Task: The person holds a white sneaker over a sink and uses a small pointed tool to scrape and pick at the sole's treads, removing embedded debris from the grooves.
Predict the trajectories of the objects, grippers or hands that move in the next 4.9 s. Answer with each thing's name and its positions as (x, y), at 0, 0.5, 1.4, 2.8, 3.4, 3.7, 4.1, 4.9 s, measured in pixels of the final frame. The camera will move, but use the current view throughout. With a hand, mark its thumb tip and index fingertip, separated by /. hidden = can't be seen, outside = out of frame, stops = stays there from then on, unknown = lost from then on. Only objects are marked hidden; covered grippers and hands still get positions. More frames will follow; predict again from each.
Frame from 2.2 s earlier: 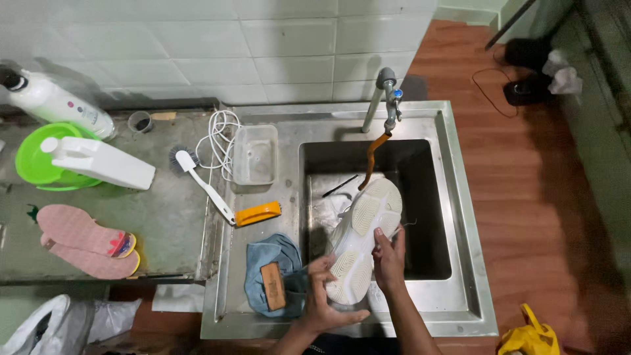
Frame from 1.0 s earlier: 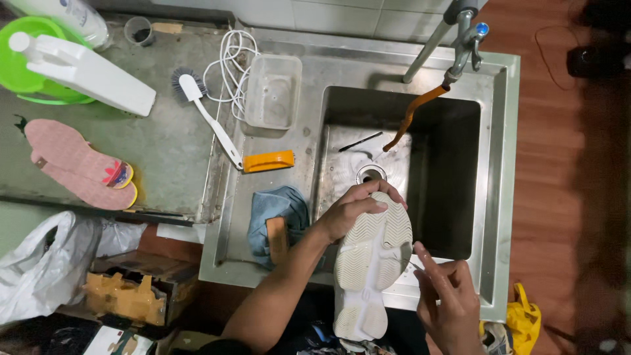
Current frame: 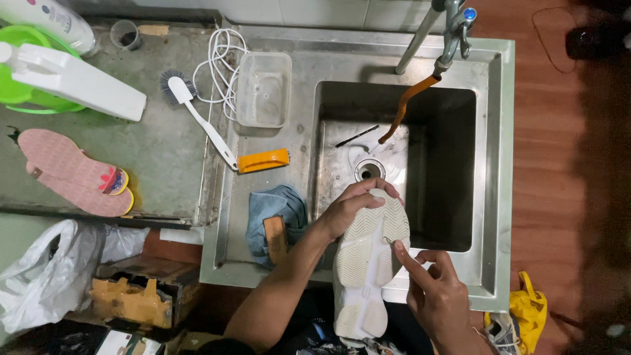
thin metal hook pick: (395, 245) (393, 245) (389, 244) (393, 244) (415, 234) (425, 225) (403, 230) (408, 227)
left hand: (381, 202)/(394, 197) (372, 201)/(385, 197) (370, 202)/(385, 199) (377, 201)/(391, 198) (380, 191)/(392, 190) (378, 186)/(390, 188) (384, 185)/(395, 182) (390, 187)/(400, 183)
right hand: (420, 273)/(398, 248) (421, 273)/(399, 250) (419, 271)/(395, 249) (418, 263)/(396, 246) (417, 249)/(418, 229) (449, 239)/(434, 224) (416, 227)/(416, 231) (416, 230)/(414, 229)

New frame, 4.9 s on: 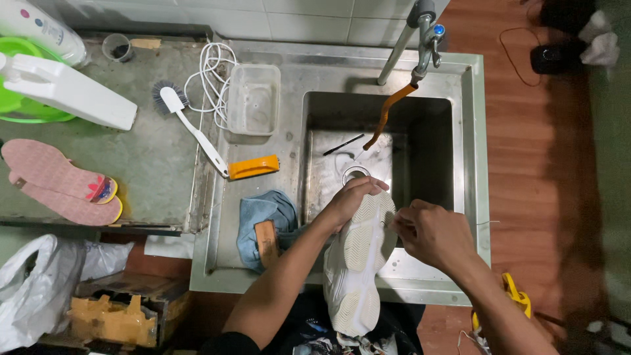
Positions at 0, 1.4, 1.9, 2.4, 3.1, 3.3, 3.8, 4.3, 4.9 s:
white sneaker: (358, 262) (335, 252) (344, 271) stops
thin metal hook pick: (393, 225) (385, 243) (376, 264) (376, 268) (375, 264) (374, 260) (393, 251) (383, 261) (382, 257)
left hand: (376, 189)/(385, 185) (321, 202)/(335, 177) (343, 228)/(365, 203) (345, 232)/(366, 209) (348, 230)/(371, 205) (349, 227)/(371, 204) (350, 225)/(371, 203) (359, 226)/(377, 206) (356, 226)/(374, 206)
right hand: (401, 228)/(400, 227) (400, 251)/(393, 238) (384, 298)/(391, 273) (414, 270)/(385, 270) (412, 272)/(380, 265) (423, 277)/(378, 263) (420, 266)/(401, 252) (427, 257)/(390, 260) (413, 263)/(391, 258)

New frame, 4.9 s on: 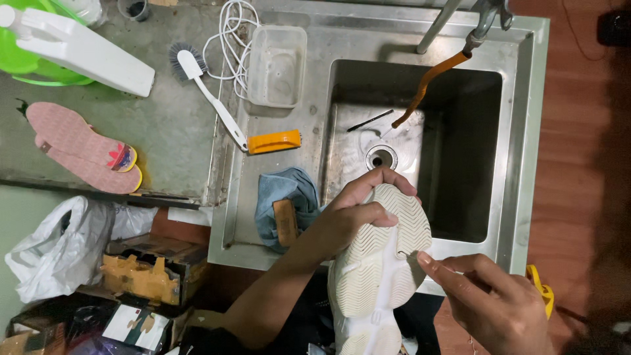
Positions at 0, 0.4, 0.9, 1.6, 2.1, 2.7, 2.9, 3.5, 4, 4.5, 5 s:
thin metal hook pick: (414, 253) (413, 256) (409, 260) (416, 259) (411, 276) (424, 258) (424, 260) (421, 259) (420, 261) (422, 262) (416, 259)
left hand: (389, 220)/(411, 197) (386, 220)/(410, 196) (388, 223)/(411, 198) (402, 226)/(425, 203) (406, 218)/(427, 201) (413, 219)/(430, 201) (412, 219)/(430, 201) (413, 221)/(431, 202) (406, 220)/(427, 202) (405, 223)/(425, 202) (403, 221)/(422, 202)
right hand: (449, 263)/(425, 257) (463, 267)/(424, 258) (461, 273)/(422, 262) (443, 273)/(425, 263) (420, 272)/(406, 272) (468, 259)/(431, 258) (469, 263)/(442, 259) (447, 258)/(432, 255) (458, 261)/(433, 259) (458, 263)/(435, 260) (448, 262)/(428, 257)

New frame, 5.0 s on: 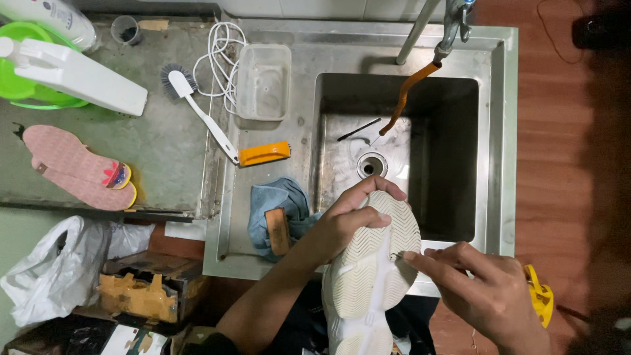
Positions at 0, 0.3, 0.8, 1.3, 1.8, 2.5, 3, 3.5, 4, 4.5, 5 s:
thin metal hook pick: (400, 256) (399, 254) (397, 256) (396, 257) (387, 278) (386, 271) (382, 268) (379, 283) (383, 278) (429, 247) (401, 280)
left hand: (384, 220)/(402, 201) (377, 218)/(396, 202) (375, 217)/(396, 200) (373, 218)/(392, 200) (369, 209)/(386, 190) (369, 201)/(386, 184) (375, 199)/(390, 183) (390, 189)/(395, 183) (399, 190)/(400, 184) (393, 193)/(399, 184) (384, 187)/(395, 179)
right hand: (431, 257)/(411, 254) (456, 266)/(409, 254) (427, 262)/(407, 253) (446, 265)/(407, 258) (408, 290)/(395, 278) (405, 290)/(393, 270) (406, 286)/(390, 268) (395, 286)/(386, 281) (398, 285)/(395, 274) (442, 241)/(441, 245) (473, 233)/(475, 225)

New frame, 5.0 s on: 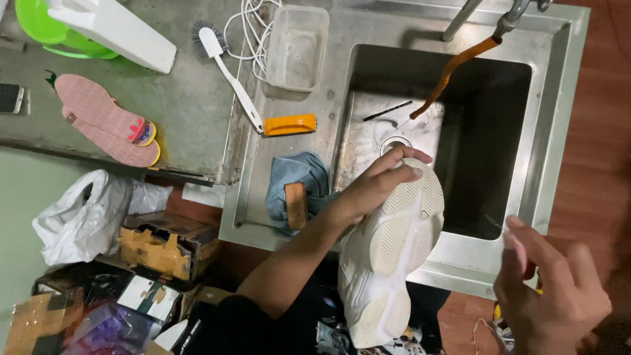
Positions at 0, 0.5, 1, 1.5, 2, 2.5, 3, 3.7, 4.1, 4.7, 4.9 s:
thin metal hook pick: (425, 269) (394, 294) (380, 301) (398, 304) (382, 303) (413, 296) (387, 304) (389, 296) (385, 306) stops
left hand: (419, 171)/(431, 164) (387, 161)/(403, 156) (391, 159)/(404, 156) (389, 161)/(403, 156) (396, 164)/(409, 159) stops
right hand: (513, 230)/(517, 222) (401, 308)/(398, 298) (399, 314)/(391, 300) (410, 318)/(405, 301) (402, 316)/(397, 305) (438, 306)/(429, 298) (405, 315)/(395, 298) (414, 306)/(398, 290) (404, 316)/(391, 306) (404, 314)/(398, 300) (403, 319)/(395, 302)

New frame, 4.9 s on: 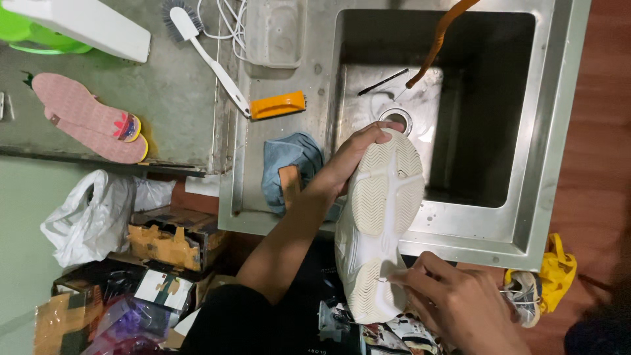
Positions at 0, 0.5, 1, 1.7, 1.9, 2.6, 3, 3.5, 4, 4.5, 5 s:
thin metal hook pick: (385, 279) (397, 270) (382, 298) (414, 269) (406, 290) (396, 289) (384, 300) (382, 296) (383, 300) (393, 295) (381, 296)
right hand: (404, 293)/(396, 277) (424, 283)/(413, 270) (400, 306)/(392, 299) (421, 283)/(423, 270) (425, 295)/(434, 294) (410, 300)/(397, 281) (404, 309)/(401, 298) (403, 319)/(401, 302) (406, 307)/(407, 307) (412, 304)/(410, 294) (398, 302)/(386, 286)

